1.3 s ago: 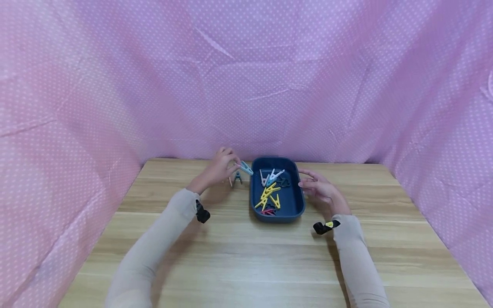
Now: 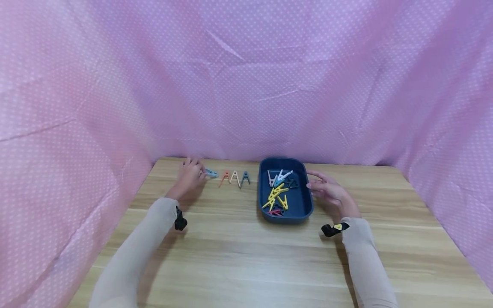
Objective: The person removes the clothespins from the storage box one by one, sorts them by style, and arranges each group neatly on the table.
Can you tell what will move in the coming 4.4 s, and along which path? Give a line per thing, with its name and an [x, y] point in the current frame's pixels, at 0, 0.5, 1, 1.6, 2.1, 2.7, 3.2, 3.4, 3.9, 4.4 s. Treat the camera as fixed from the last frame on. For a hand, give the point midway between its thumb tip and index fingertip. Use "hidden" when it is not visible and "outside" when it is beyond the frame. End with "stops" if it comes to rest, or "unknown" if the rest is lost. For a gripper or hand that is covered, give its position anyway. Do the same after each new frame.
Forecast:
left hand: [202, 175] [203, 182] [205, 184] [212, 185] [213, 185] [223, 174] [250, 166] [262, 170] [275, 179] [275, 182]

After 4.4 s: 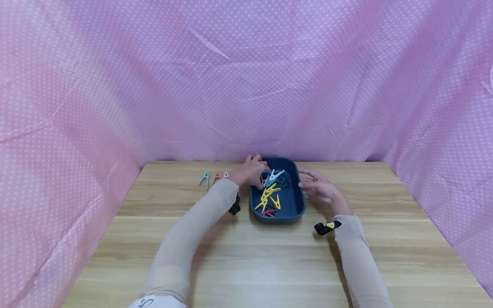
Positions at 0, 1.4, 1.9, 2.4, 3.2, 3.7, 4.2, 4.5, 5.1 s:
pale pink clothespin: [264, 181] [266, 180] [267, 182] [270, 181] [274, 172] [264, 164] [232, 162] [212, 163] [195, 171]
left hand: [266, 182] [265, 184] [266, 184] [267, 185] [271, 176] [261, 165] [229, 165] [210, 168] [193, 175]

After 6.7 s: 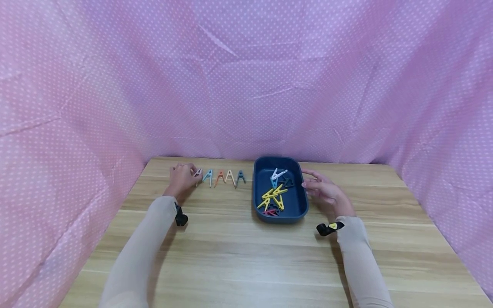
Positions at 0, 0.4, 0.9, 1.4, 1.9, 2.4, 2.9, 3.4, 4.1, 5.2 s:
left hand: [195, 175] [197, 174] [200, 166] [230, 159] [265, 162] [272, 172] [275, 175] [274, 176] [270, 180] [271, 180]

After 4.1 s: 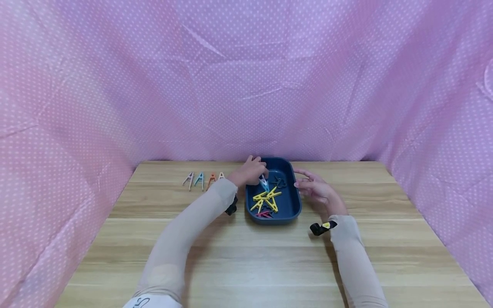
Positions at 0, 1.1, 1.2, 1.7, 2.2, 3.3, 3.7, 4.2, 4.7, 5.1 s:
white clothespin: [263, 181] [264, 179] [265, 179] [270, 174] [268, 165] [202, 159] [183, 166] [176, 172] [175, 175] [176, 176]
left hand: [262, 181] [263, 181] [263, 180] [268, 176] [266, 166] [200, 161] [181, 170] [175, 174] [174, 177] [175, 179]

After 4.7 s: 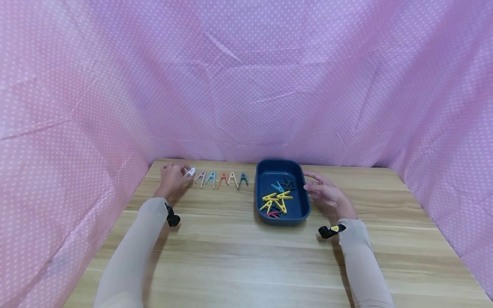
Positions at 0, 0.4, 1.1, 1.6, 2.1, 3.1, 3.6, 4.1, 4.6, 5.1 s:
turquoise clothespin: [278, 187] [278, 187] [278, 187] [278, 187] [278, 187] [278, 187] [278, 187] [279, 187] [279, 187] [279, 175]
left hand: [188, 175] [189, 176] [189, 177] [191, 173] [208, 164] [274, 180] [276, 185] [276, 186] [275, 186] [272, 176]

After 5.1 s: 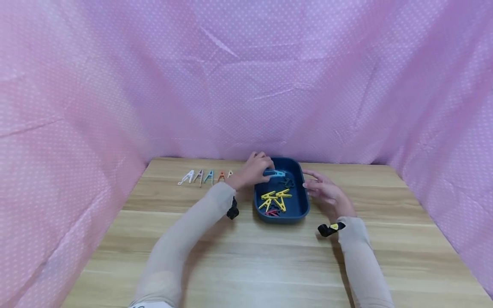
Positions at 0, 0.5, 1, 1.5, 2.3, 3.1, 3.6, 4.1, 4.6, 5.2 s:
turquoise clothespin: [278, 174] [253, 160] [239, 178] [238, 189] [236, 195] [237, 194] [237, 198] [237, 198] hidden hidden
left hand: [271, 175] [245, 165] [230, 183] [230, 195] [231, 203] [234, 202] [247, 183] [269, 189] [274, 195] [274, 194]

